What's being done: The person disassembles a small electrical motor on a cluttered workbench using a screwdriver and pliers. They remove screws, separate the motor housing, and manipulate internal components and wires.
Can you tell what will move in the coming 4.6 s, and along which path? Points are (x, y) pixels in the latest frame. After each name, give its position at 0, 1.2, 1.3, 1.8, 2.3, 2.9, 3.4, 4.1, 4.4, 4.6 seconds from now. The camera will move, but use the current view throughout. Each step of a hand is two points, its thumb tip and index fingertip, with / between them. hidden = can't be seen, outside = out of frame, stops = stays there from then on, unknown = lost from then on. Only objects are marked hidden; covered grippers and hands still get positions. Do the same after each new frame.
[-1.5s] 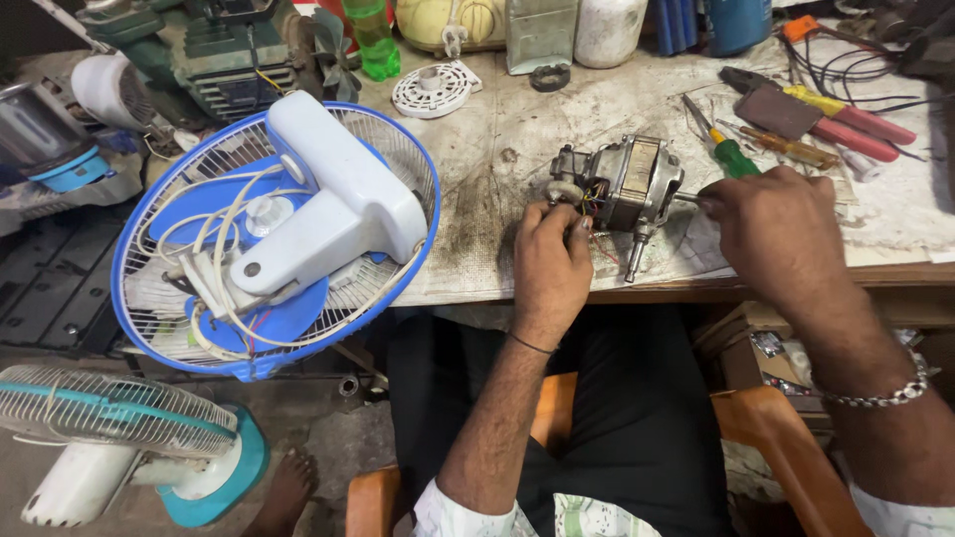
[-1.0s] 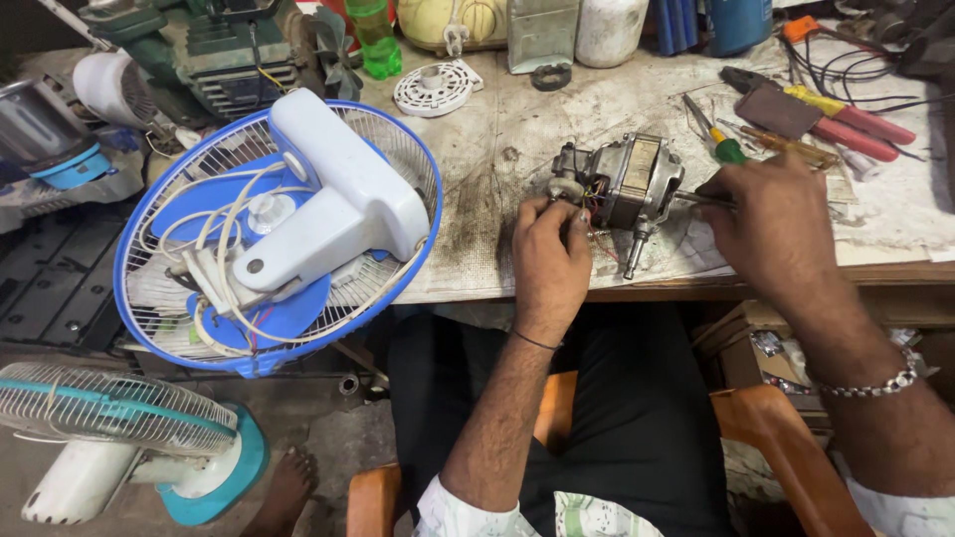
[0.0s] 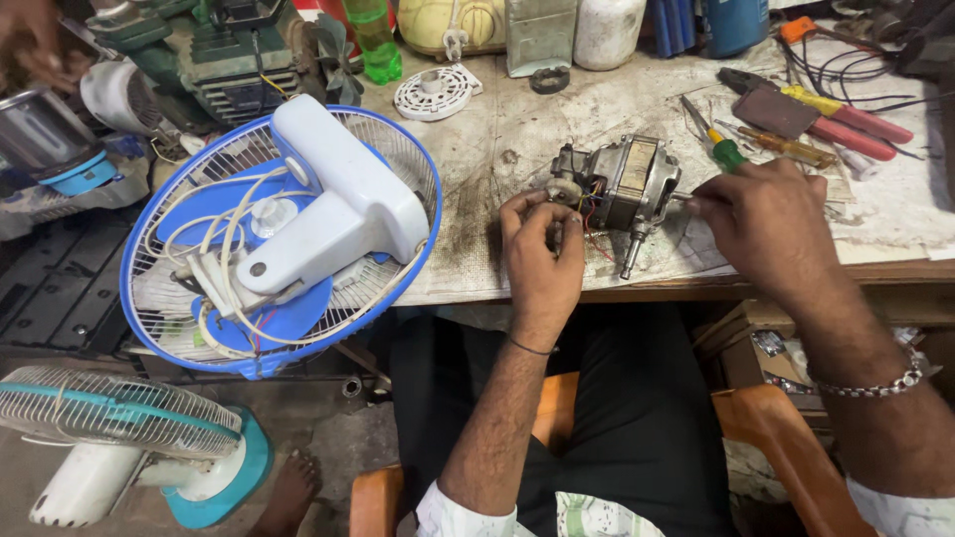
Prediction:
small metal electric motor: (627, 185) (614, 183) (614, 182) (611, 185) (612, 185) (607, 186) (616, 184) (609, 193) (614, 200) (621, 203)
left hand: (575, 221)/(567, 218) (586, 220)/(582, 201) (577, 232)/(571, 214) (600, 257)/(565, 208) (573, 232)/(565, 186) (550, 232)/(556, 220) (584, 167)/(585, 166) (615, 129)/(616, 153) (594, 184)/(597, 157) (600, 188)/(601, 165)
right hand: (694, 214)/(707, 202) (663, 229)/(690, 205) (664, 229)/(691, 205) (681, 223)/(699, 212) (680, 219)/(685, 206) (679, 217)/(683, 202) (684, 216)/(680, 198) (595, 195)/(601, 170) (604, 169)/(605, 165) (624, 159)/(628, 148)

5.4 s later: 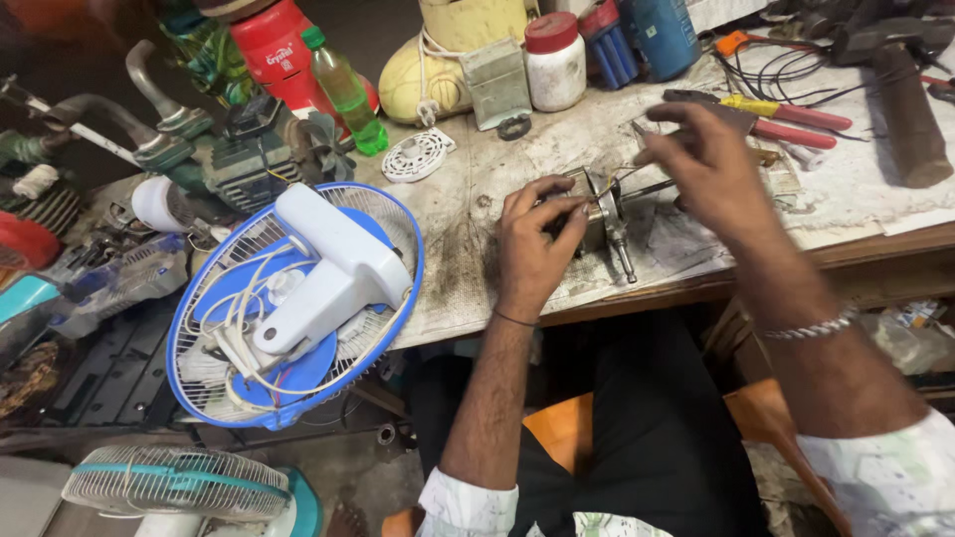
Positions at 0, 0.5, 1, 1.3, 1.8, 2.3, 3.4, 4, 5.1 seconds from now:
small metal electric motor: (588, 215) (590, 211) (594, 212) (592, 212) (580, 214) (569, 214) (564, 216) (568, 211) (571, 202)
green-handled screwdriver: (645, 137) (645, 137) (645, 137) (649, 167) (661, 155) (740, 130) (660, 261) (651, 272) (612, 285)
left hand: (580, 212)/(582, 200) (579, 217)/(578, 203) (582, 219)/(581, 204) (587, 222)/(584, 207) (589, 266)/(540, 147) (605, 229)/(534, 195) (600, 227)/(528, 209) (609, 227)/(528, 201) (608, 214)/(535, 186)
right hand: (645, 152)/(651, 132) (684, 198)/(688, 189) (684, 195)/(688, 195) (694, 166)/(693, 168) (707, 177)/(711, 145) (774, 178)/(772, 133) (659, 309)/(652, 259) (668, 298)/(654, 257) (667, 286)/(639, 247)

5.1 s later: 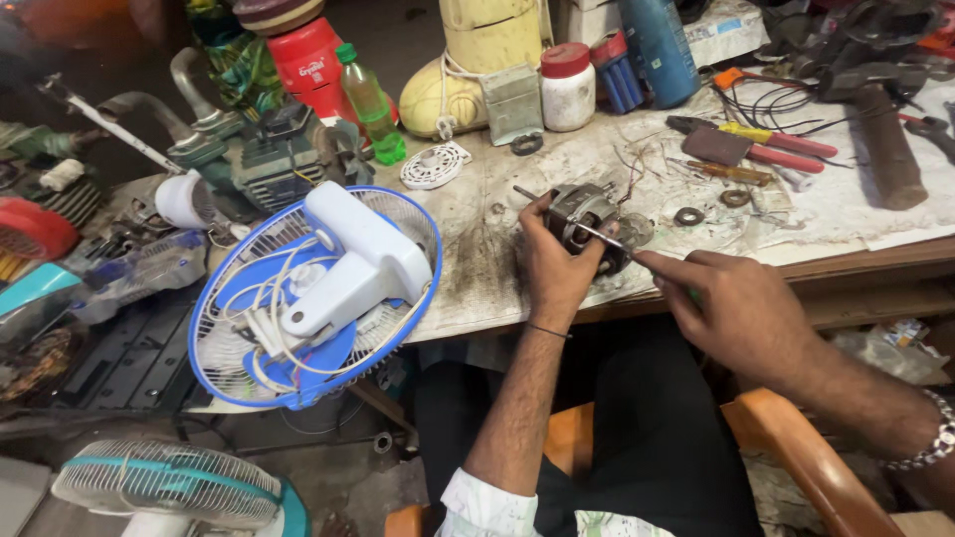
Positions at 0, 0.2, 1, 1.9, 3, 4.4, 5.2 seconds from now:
green-handled screwdriver: (633, 254) (633, 257) (637, 256) (633, 259) (626, 258) (627, 249) (726, 192)
left hand: (613, 227)/(546, 199) (615, 235)/(550, 187) (628, 260)/(548, 191) (638, 249)/(548, 193) (637, 241)/(548, 196) (639, 231)/(547, 188) (632, 239)/(545, 192)
right hand: (668, 294)/(642, 257) (665, 294)/(640, 256) (668, 296)/(642, 252) (661, 299)/(635, 253) (659, 294)/(631, 248) (659, 288)/(626, 249) (709, 207)/(715, 164)

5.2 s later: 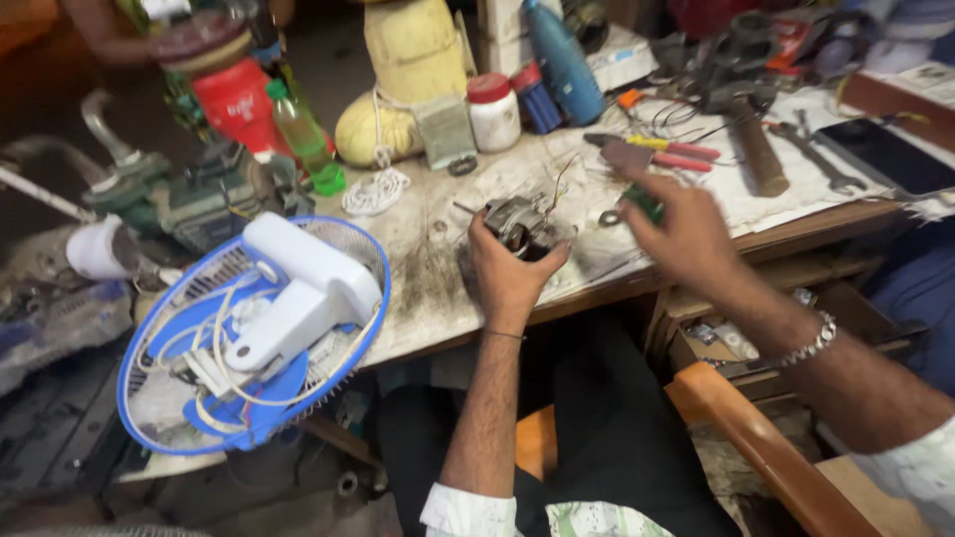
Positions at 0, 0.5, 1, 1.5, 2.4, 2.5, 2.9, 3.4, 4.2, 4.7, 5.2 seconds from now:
small metal electric motor: (519, 227) (507, 237) (502, 246) (506, 250) (520, 249) (520, 249) (515, 253) (515, 255) (503, 247) stops
green-handled screwdriver: (636, 197) (598, 187) (611, 189) stops
red and yellow pliers: (657, 149) (657, 149) (657, 149) (657, 149) (657, 149) (657, 149) (657, 149) (657, 149) (649, 151) (609, 219) (663, 220)
left hand: (565, 246)/(482, 211) (536, 259)/(466, 211) (463, 246)/(466, 232) (468, 229)/(466, 223) (478, 235)/(475, 225) (478, 234)/(475, 225) (474, 236)/(471, 230) (475, 238)/(470, 233) (521, 268)/(481, 225) stops
right hand: (625, 212)/(625, 174) (589, 206)/(579, 187) (577, 263)/(576, 260) (595, 228)/(599, 225) (603, 215)/(600, 233) (600, 242)/(604, 240) (600, 224)/(605, 246) (600, 237)/(602, 237) (664, 165)/(668, 157) (619, 266)/(621, 253) (608, 258)/(608, 266)

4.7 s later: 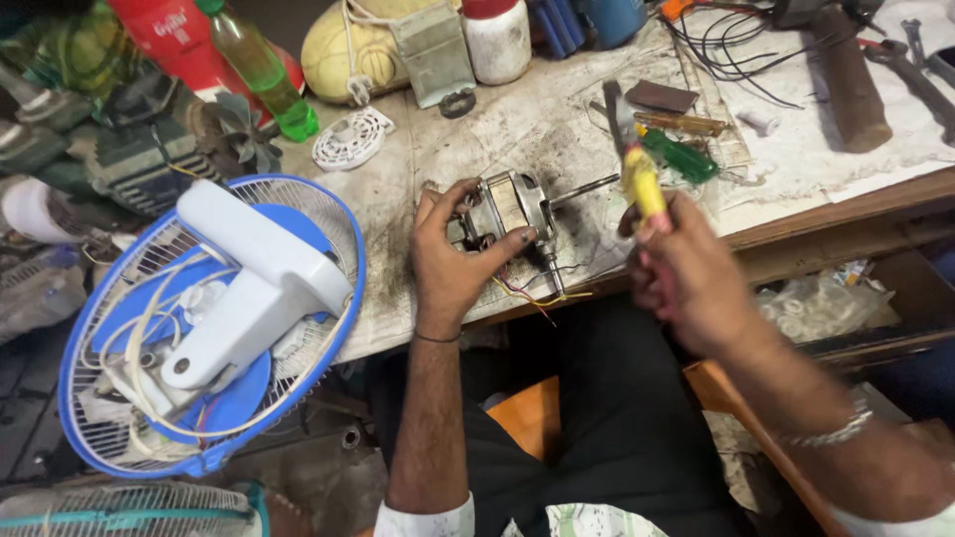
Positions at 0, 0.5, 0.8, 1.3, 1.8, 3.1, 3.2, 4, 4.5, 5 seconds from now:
green-handled screwdriver: (668, 149) (668, 149) (668, 149) (668, 149) (668, 149) (668, 149) (668, 149) (634, 206) (593, 238) (589, 242)
red and yellow pliers: (642, 176) (715, 181) (690, 173) (656, 162) (631, 224) (672, 72) (681, 84) (725, 89) stops
left hand: (524, 234)/(477, 185) (524, 234)/(478, 183) (523, 231)/(473, 178) (524, 236)/(473, 183) (540, 254)/(483, 184) (532, 238)/(469, 178) (530, 232)/(461, 169) (536, 281)/(536, 169) (553, 229)/(482, 162) (556, 230)/(478, 164)
right hand: (648, 235)/(652, 216) (636, 226)/(634, 232) (618, 222)/(615, 225) (608, 241)/(603, 255) (652, 274)/(622, 260) (682, 111)/(701, 95) (687, 106)/(706, 87) (636, 231)/(631, 180) (608, 267)/(590, 226) (609, 264)/(590, 230)

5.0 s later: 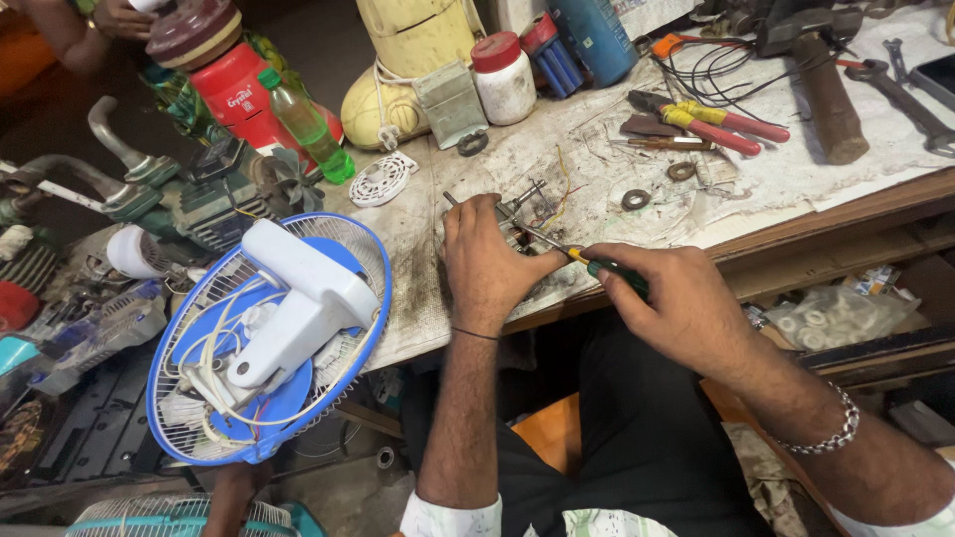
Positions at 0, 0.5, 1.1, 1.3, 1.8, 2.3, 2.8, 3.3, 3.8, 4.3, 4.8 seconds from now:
green-handled screwdriver: (585, 260) (584, 262) (582, 263) (589, 272) (577, 254) (567, 249) (567, 247) (571, 248) (575, 249) (567, 244) (566, 241)
right hand: (608, 279)/(591, 249) (607, 276)/(586, 248) (606, 282)/(584, 248) (595, 285)/(582, 248) (591, 268)/(573, 243) (593, 284)/(571, 244) (593, 288)/(573, 246) (594, 284)/(572, 243) (604, 285)/(568, 244) (595, 279)/(565, 238) (578, 263)/(559, 232)

